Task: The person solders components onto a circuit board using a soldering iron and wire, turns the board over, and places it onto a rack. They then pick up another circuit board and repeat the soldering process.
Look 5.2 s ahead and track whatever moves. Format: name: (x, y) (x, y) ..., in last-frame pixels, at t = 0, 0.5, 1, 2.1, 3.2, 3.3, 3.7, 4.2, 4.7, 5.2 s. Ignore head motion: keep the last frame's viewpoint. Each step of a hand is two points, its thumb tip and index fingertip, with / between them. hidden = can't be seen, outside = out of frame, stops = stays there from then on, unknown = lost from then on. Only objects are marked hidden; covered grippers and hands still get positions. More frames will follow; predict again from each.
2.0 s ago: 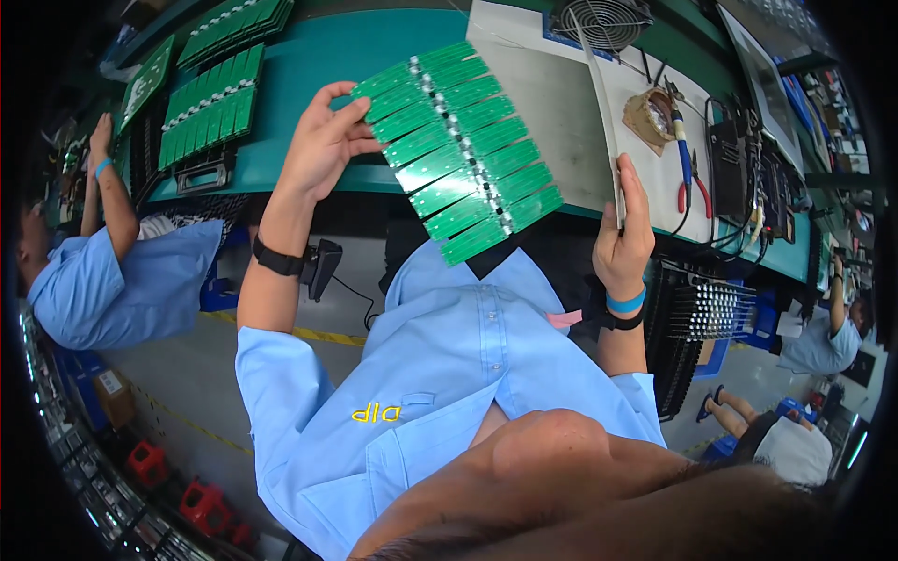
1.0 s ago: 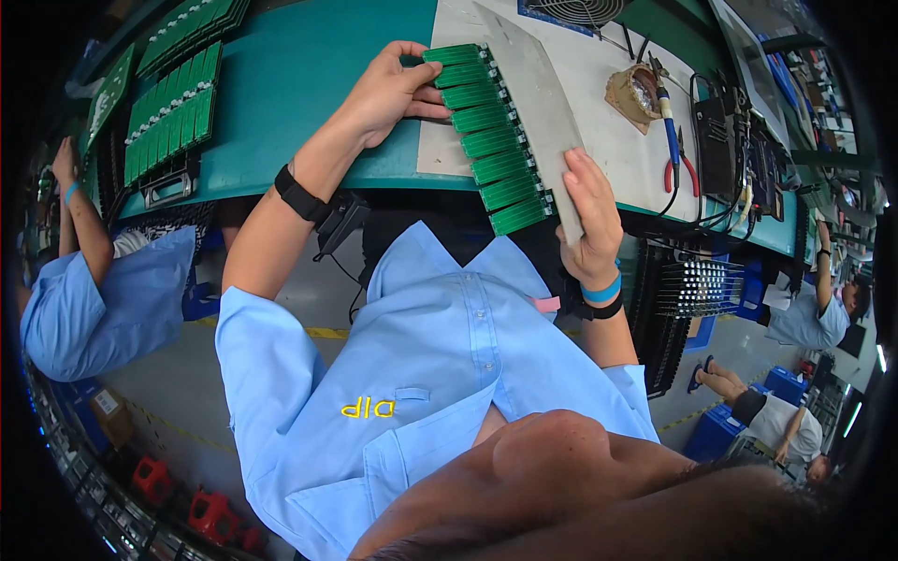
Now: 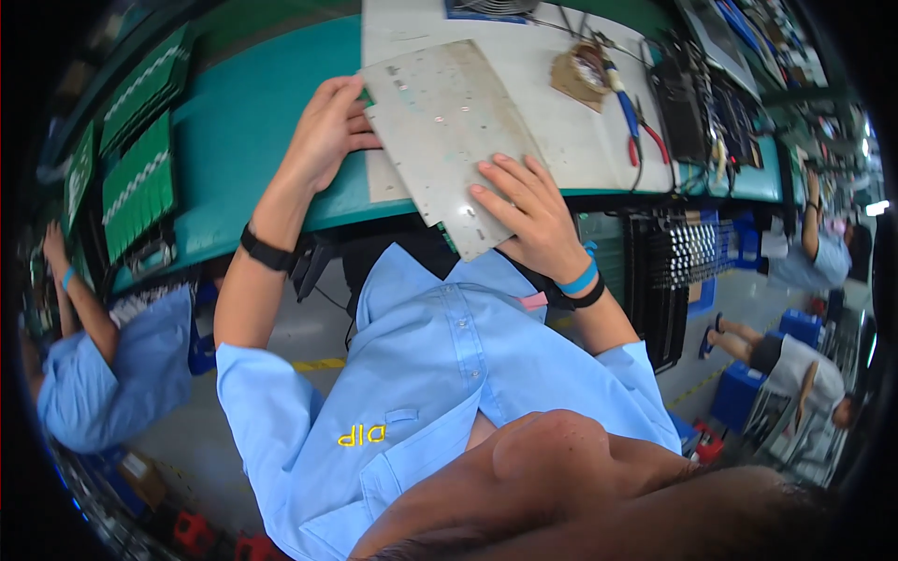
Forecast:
green circuit board panel: (443, 233) (372, 78) (453, 222) (519, 123) (496, 113) stops
gray metal plate: (449, 140) (461, 135) (473, 127) hidden hidden hidden hidden hidden hidden hidden
blue soldering iron: (617, 84) (617, 84) (617, 84) (617, 84) (617, 84) (617, 84) (617, 84) (642, 140) (568, 165) (583, 176)
thin solder wire: hidden (278, 10) (278, 10) (278, 10) (278, 10) (278, 10) (272, 8) (242, 110) (277, 212) (307, 191)
left hand: (361, 75)/(369, 84) (321, 63)/(383, 78) (310, 59)/(406, 59) (514, 140)/(500, 86) (494, 135)/(491, 84) (490, 127)/(490, 77) (382, 29)/(387, 20) (402, 114)/(397, 109) (489, 215)/(490, 212) (491, 205)/(492, 201)
right hand: (494, 228)/(477, 188) (505, 200)/(480, 178) (504, 197)/(497, 168) (544, 164)/(537, 132) (496, 204)/(477, 230) (499, 207)/(482, 235) (631, 140)/(606, 115) (658, 173)/(661, 145) (542, 211)/(561, 169) (543, 211)/(571, 171)

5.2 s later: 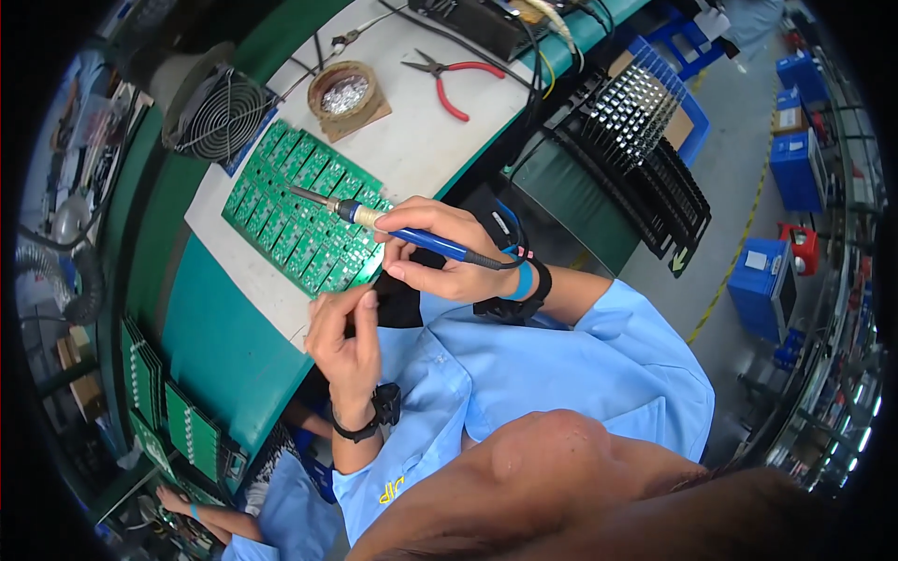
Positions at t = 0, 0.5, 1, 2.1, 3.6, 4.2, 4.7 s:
blue soldering iron: (386, 224) (429, 141) (429, 162) (426, 271) (414, 280) stops
thin solder wire: (239, 421) (218, 406) (200, 392) (221, 351) (228, 353) (227, 354) hidden
left hand: (366, 293)/(364, 289) (274, 304)/(270, 303) (331, 286)/(322, 285) (356, 282)/(352, 278) (365, 279)/(358, 277) (364, 276)/(359, 271) unknown
right hand: (397, 270)/(378, 226) (419, 155)/(412, 127) (441, 170)/(434, 147) (449, 276)/(453, 255) (438, 286)/(437, 268) stops

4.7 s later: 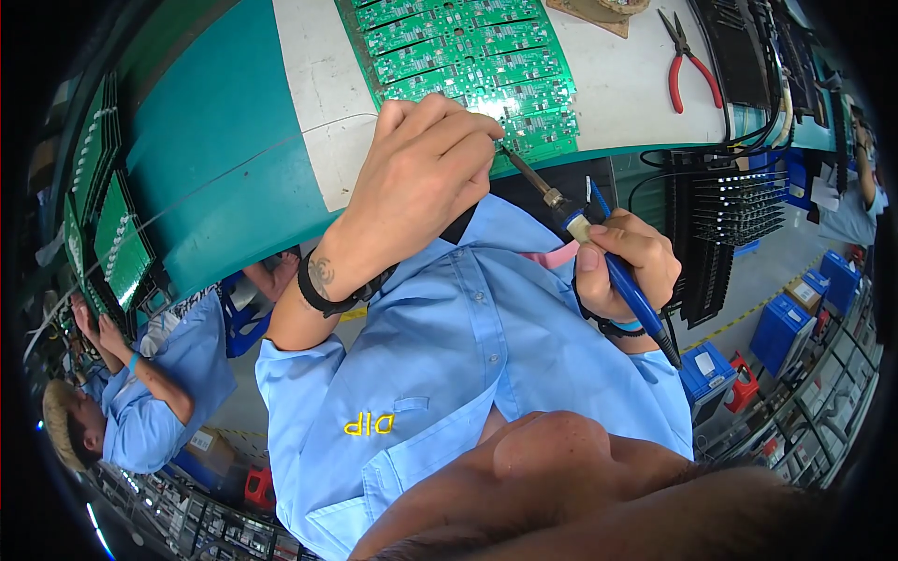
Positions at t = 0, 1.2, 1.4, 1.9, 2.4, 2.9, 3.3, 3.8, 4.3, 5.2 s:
blue soldering iron: (584, 233) (583, 217) (578, 213) (575, 212) (576, 213) (579, 216) (585, 218) (595, 202) (585, 193) (577, 197)
thin solder wire: hidden (226, 174) (226, 175) (226, 177) (227, 179) (227, 169) (227, 175) (225, 174) (239, 196) (231, 183)
right hand: (571, 242)/(597, 230) (581, 228)/(601, 211) (577, 227)/(597, 210) (570, 225)/(594, 210) (570, 226)/(593, 211) (574, 228)/(597, 213) (581, 226)/(600, 212) (594, 211)/(613, 194) (581, 203)/(604, 185) (575, 207)/(595, 193)

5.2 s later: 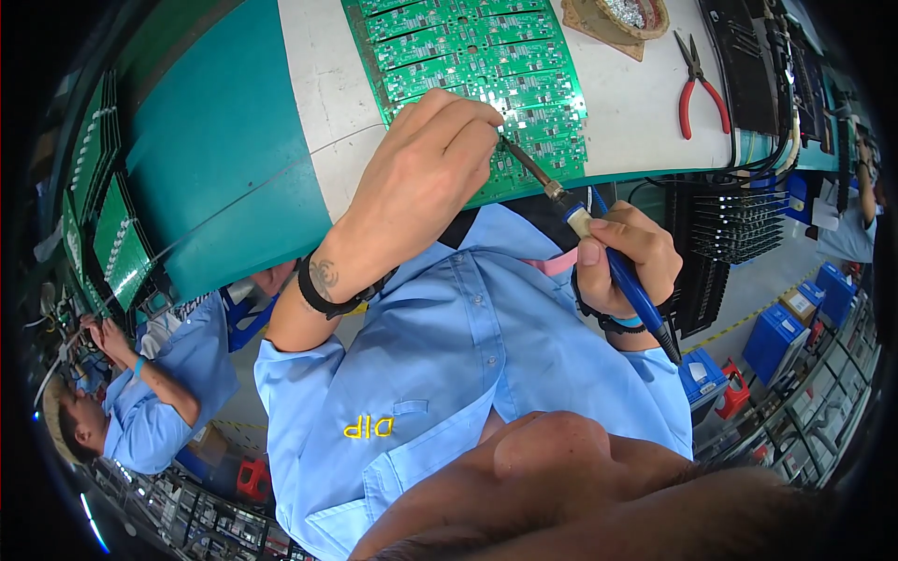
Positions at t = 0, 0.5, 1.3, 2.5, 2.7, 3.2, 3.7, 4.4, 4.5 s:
blue soldering iron: (584, 226) (585, 228) (588, 211) (578, 208) (578, 208) (578, 209) (598, 206) (588, 190) (586, 189)
thin solder wire: (239, 198) (239, 203) (235, 194) (240, 200) (239, 197) (241, 206) (215, 171) (226, 127) (226, 129)
left hand: (482, 156)/(487, 143) (484, 157)/(488, 143) (468, 141)/(475, 126) (471, 139)/(476, 131) (472, 140)/(477, 130) (470, 139)/(475, 128) (452, 145)/(453, 128) (463, 125)/(471, 109) (463, 125)/(472, 109)
right hand: (581, 236)/(602, 223) (583, 236)/(603, 224) (585, 219)/(606, 204) (576, 218)/(596, 203) (576, 218)/(597, 203) (578, 217)/(598, 205) (593, 214)/(614, 201) (585, 199)/(603, 182) (585, 198)/(603, 182)

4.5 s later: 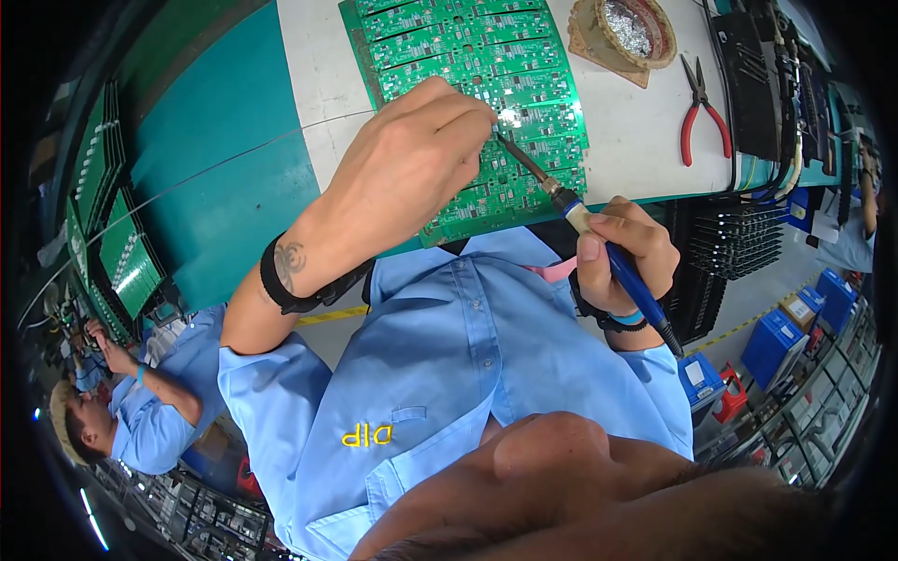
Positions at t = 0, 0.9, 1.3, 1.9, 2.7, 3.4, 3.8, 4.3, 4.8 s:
blue soldering iron: (584, 223) (579, 224) (581, 227) (595, 231) (577, 211) (573, 210) (571, 208) (571, 212) (581, 215)
thin solder wire: (232, 158) (240, 185) (240, 185) (211, 136) (232, 144) (234, 149) (232, 140) stops
left hand: (466, 154)/(475, 140) (470, 160)/(480, 141) (473, 159)/(482, 141) (459, 146)/(467, 127) (463, 135)/(475, 119) (462, 138)/(474, 122) (463, 138)/(473, 120) (461, 138)/(472, 123) (458, 127)/(468, 111)
right hand: (582, 232)/(600, 216) (576, 233)/(597, 220) (577, 237)/(597, 223) (589, 238)/(610, 227) (578, 221)/(598, 203) (568, 220)/(591, 203) (569, 217)/(590, 200) (562, 219)/(587, 210) (579, 222)/(599, 209)

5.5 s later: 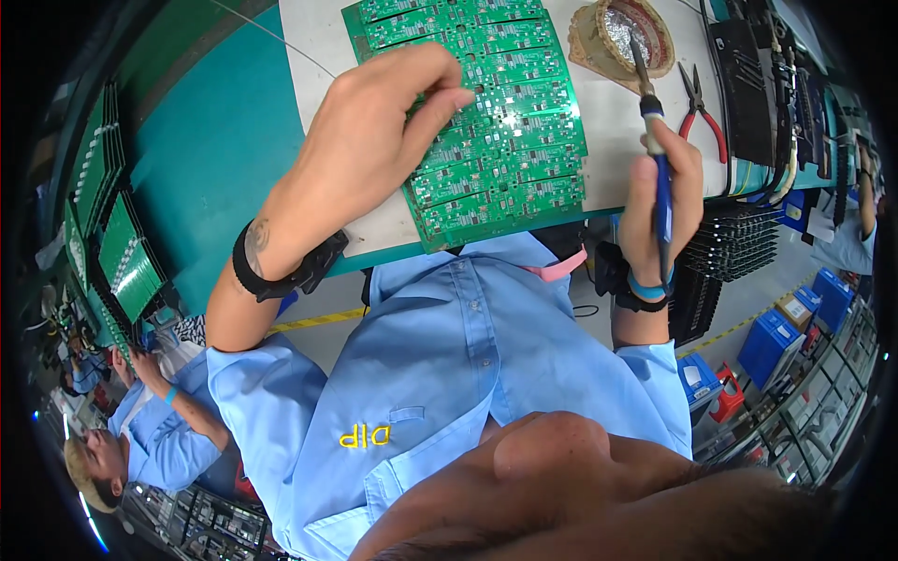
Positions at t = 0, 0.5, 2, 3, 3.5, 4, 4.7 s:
blue soldering iron: (655, 140) (594, 216) (584, 214) (597, 215) (595, 203) (583, 196) (575, 200)
thin solder wire: (260, 28) (228, 136) (237, 183) (186, 113) (217, 131) (227, 122) (227, 128)
left hand: (459, 94)/(439, 86) (460, 132)/(460, 124) (461, 144)/(460, 137) (439, 103)/(438, 89) (459, 118)/(465, 108) (452, 130)/(462, 116) (454, 138)/(466, 120)
right hand: (653, 161)/(667, 138) (602, 223)/(607, 203) (584, 222)/(595, 200) (601, 221)/(609, 205) (592, 210)/(605, 196) (586, 204)/(592, 185) (571, 205)/(580, 192)

